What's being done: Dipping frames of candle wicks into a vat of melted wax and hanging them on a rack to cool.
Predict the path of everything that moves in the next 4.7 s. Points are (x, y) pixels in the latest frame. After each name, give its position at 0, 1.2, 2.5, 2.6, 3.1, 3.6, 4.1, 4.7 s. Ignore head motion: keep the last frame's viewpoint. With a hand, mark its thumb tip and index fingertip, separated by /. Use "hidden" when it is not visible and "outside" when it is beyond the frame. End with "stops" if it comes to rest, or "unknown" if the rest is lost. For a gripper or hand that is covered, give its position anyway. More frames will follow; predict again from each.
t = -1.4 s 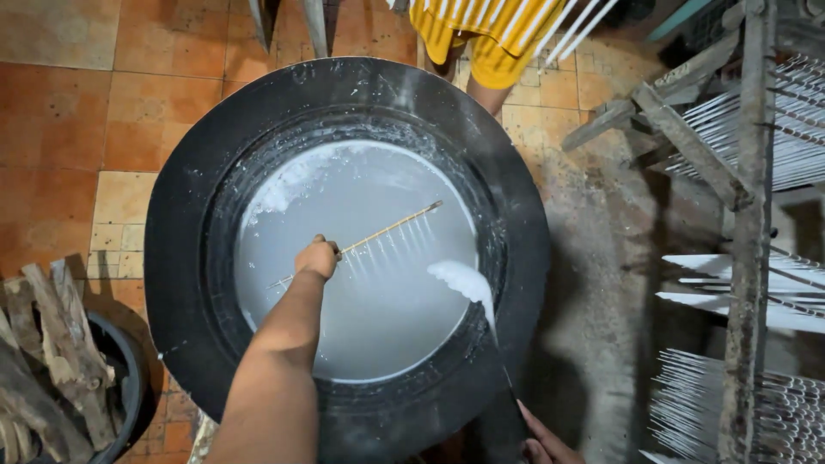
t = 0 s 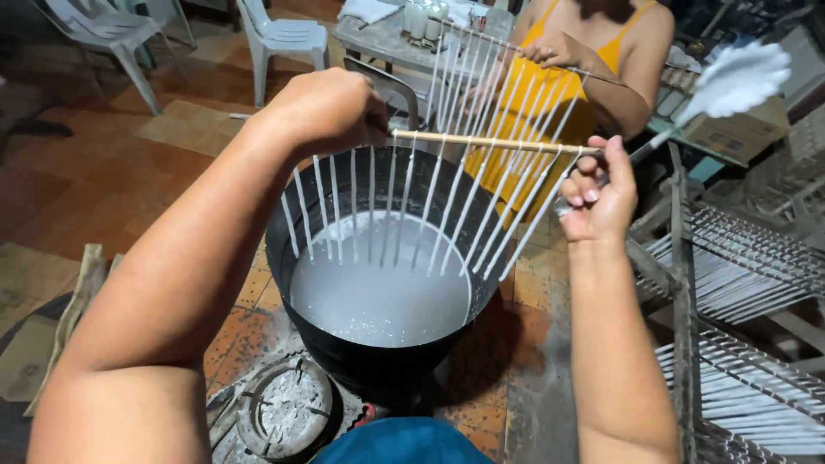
wax-coated ladle: (664, 135) (692, 132) (658, 206) (655, 242) (621, 423) (591, 419) (611, 424) (650, 448)
light bamboo rod with wicks: (419, 137) (380, 113) (416, 183) (411, 194) (384, 280) (386, 293) (380, 284) (384, 241)
left hand: (376, 137)/(380, 136) (316, 43)/(310, 33) (380, 182)/(378, 180) (372, 193)/(372, 191) (362, 279)/(363, 281) (370, 292)/(369, 294) (365, 283)/(365, 287) (366, 242)/(365, 243)
right hand: (617, 139)/(593, 144) (646, 121)/(627, 130) (637, 215)/(594, 198) (628, 249)/(590, 235) (582, 421)/(559, 420) (539, 436)/(522, 444) (564, 437)/(547, 434) outside/(581, 461)

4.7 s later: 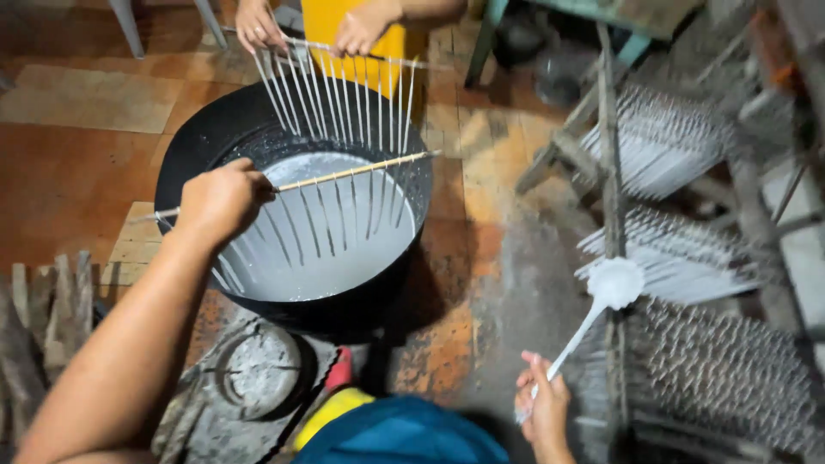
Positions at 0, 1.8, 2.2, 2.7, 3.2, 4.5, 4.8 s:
wax-coated ladle: (583, 329) outside hidden hidden hidden hidden hidden
light bamboo rod with wicks: (290, 187) outside hidden hidden outside outside outside
left hand: (268, 192)/(269, 193) outside unknown
right hand: (539, 356)/(526, 353) outside outside unknown

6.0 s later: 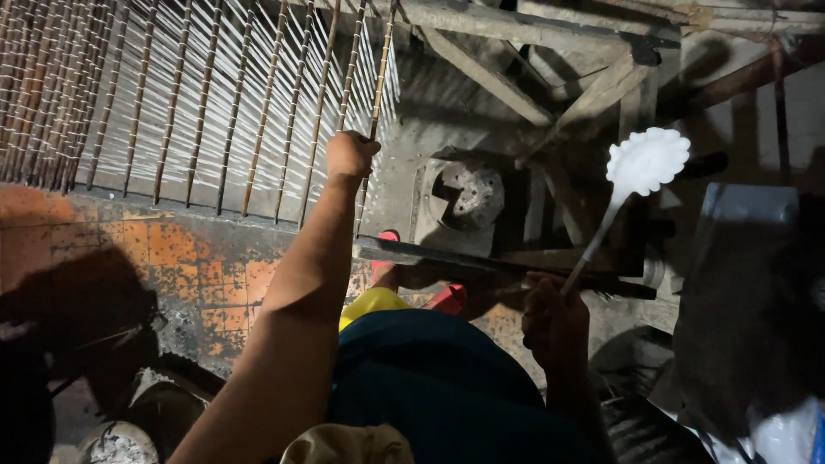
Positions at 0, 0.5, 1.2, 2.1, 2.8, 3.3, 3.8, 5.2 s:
wax-coated ladle: (607, 220) (602, 216) (600, 216) (536, 188) (325, 273) (119, 322) (73, 198) hidden
light bamboo rod with wicks: (374, 126) (373, 126) (373, 125) (366, 141) stops
left hand: (382, 149)/(374, 147) (383, 148)/(374, 147) (382, 149)/(373, 146) (367, 294)/(365, 293) outside unknown
right hand: (543, 281)/(531, 277) (546, 276)/(535, 274) (541, 277)/(528, 274) (505, 267)/(490, 272) (332, 347)/(326, 334) (171, 395)/(168, 381) (124, 284)/(122, 274) unknown

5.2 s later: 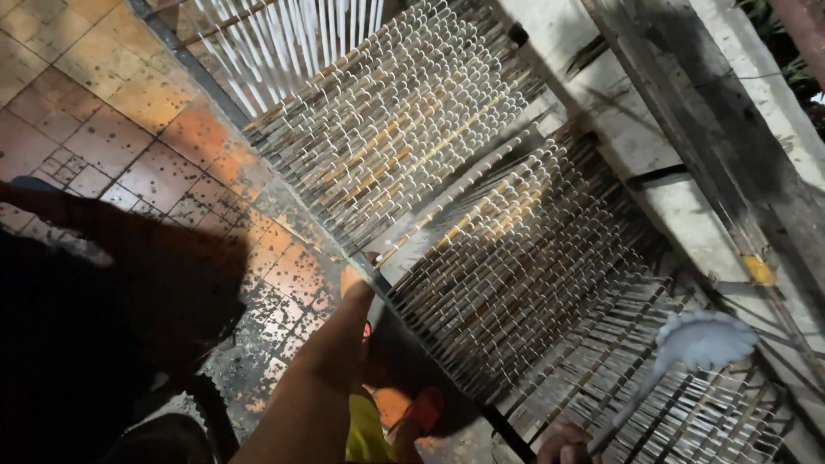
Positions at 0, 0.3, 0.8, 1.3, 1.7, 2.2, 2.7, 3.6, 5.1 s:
wax-coated ladle: hidden (666, 417) outside outside outside outside outside hidden hidden
brown wooden rod with wicks: (580, 342) (580, 342) (580, 342) (580, 342) (580, 342) (596, 349) outside hidden hidden
left hand: (379, 258)/(377, 255) (360, 281)/(357, 281) (385, 417)/(378, 413) outside/(457, 450) (501, 382)/(492, 373) (493, 390)/(489, 377) outside unknown

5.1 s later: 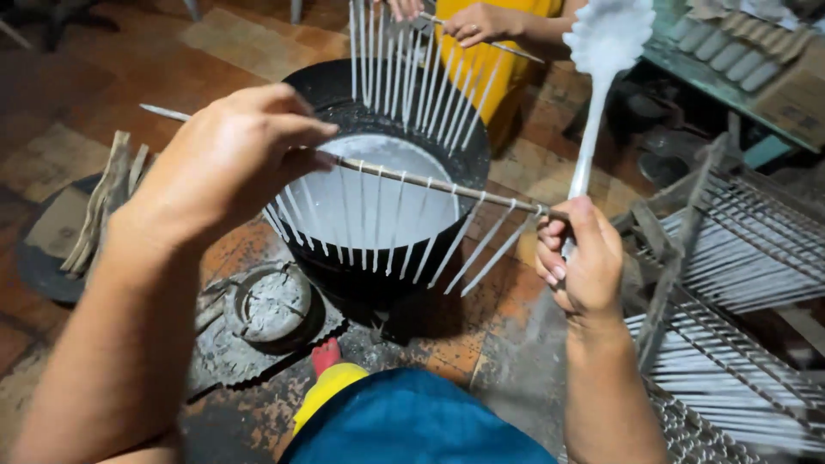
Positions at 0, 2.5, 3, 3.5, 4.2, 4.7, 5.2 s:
wax-coated ladle: (590, 135) hidden (374, 157) (405, 255) (349, 183) (353, 227) (365, 235)
brown wooden rod with wicks: (361, 166) hidden hidden (268, 161) (255, 57) (213, 53) (214, 17)
right hand: (583, 198)/(554, 231) (452, 242)/(456, 243) (398, 175)/(395, 175) (432, 251)/(426, 253) (365, 194)/(360, 190) (389, 244)/(379, 240) (395, 276)/(393, 267)

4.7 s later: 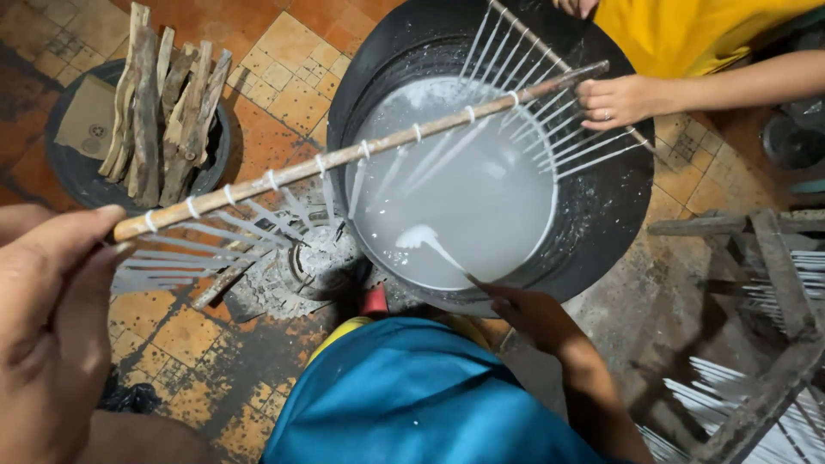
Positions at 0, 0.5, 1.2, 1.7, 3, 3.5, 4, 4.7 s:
wax-coated ladle: (454, 263) (477, 298) (551, 344) (615, 413) (635, 412) (608, 387) (634, 377) (679, 360)
brown wooden rod with wicks: (361, 151) (412, 143) (507, 134) (543, 185) (473, 192) (474, 172) (466, 175) (513, 160)
left hand: (111, 243)/(104, 202) (141, 187)/(137, 157) (334, 140)/(339, 127) (480, 188)/(494, 176) (465, 192)/(464, 191) (462, 172)/(461, 172) (454, 175)/(452, 178) (492, 158)/(491, 157)
right hand: (499, 304)/(482, 284) (514, 378)/(506, 348) (537, 430)/(524, 400) (562, 461)/(561, 449) (563, 449)/(572, 434) (537, 418)/(549, 409) unknown

